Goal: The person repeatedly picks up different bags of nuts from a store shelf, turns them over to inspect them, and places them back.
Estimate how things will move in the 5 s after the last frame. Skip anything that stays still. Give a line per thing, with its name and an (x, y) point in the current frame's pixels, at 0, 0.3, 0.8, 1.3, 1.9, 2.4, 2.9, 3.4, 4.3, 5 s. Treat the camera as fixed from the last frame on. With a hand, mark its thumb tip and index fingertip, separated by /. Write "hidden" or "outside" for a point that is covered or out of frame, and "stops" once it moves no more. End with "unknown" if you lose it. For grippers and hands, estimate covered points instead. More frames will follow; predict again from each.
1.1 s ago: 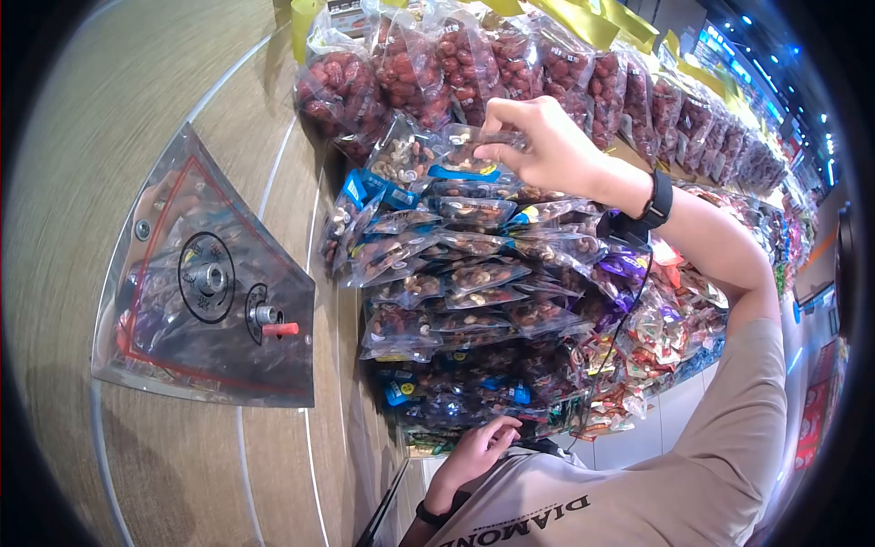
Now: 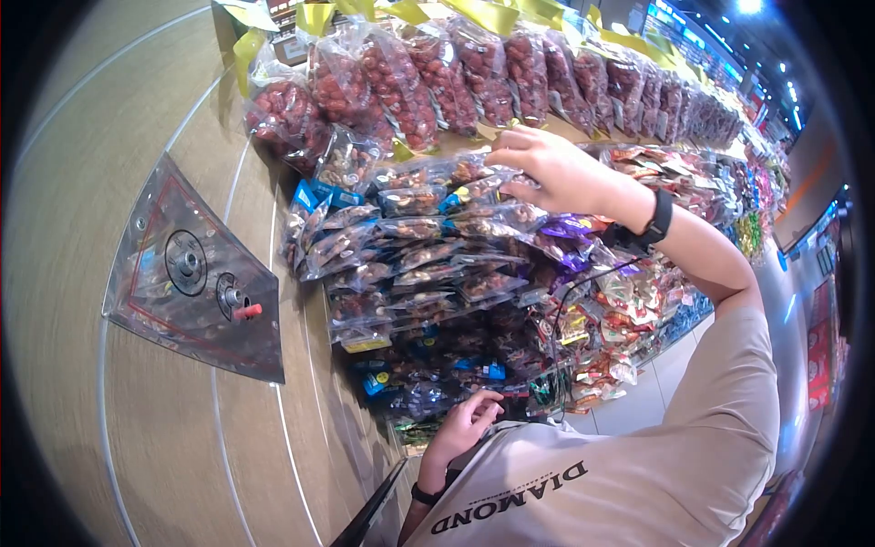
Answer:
clear mixed nut pouch with blue strip: (479, 190) (486, 182) (574, 413) (543, 404) (487, 399) (509, 429) (517, 439) (522, 439) (533, 443) (575, 464)
left hand: (496, 407)/(500, 398) (499, 413)/(506, 402) (494, 438)/(516, 401) (510, 421)/(512, 411) (492, 414)/(516, 420) (482, 432)/(474, 425) (494, 448)/(482, 444) (498, 450)/(487, 441) (511, 453)/(498, 445) (545, 471)/(544, 465)
right hand: (506, 182)/(493, 159) (517, 168)/(526, 163) (594, 377)/(595, 374) (556, 367)/(549, 375) (523, 403)/(511, 388) (570, 381)/(532, 376) (561, 423)/(548, 425) (566, 423)/(553, 430) (579, 428)/(564, 433) (616, 438)/(603, 441)

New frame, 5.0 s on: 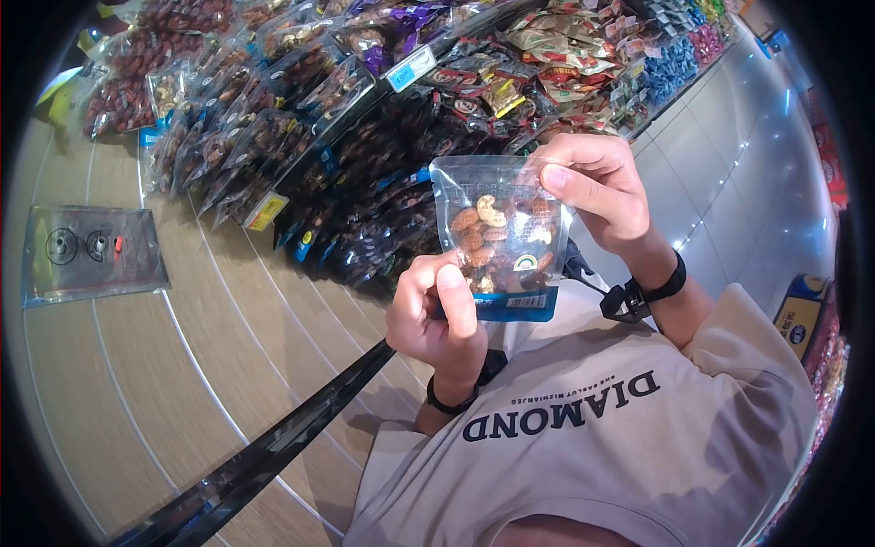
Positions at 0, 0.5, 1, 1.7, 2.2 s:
clear mixed nut pouch with blue strip: (500, 239) (511, 258) stops
left hand: (447, 264)/(453, 256) (453, 292)/(456, 289) (460, 300)/(456, 293) (452, 296)/(449, 285) (456, 293)/(450, 280)
right hand: (547, 175)/(530, 189) (561, 194)/(534, 200) stops

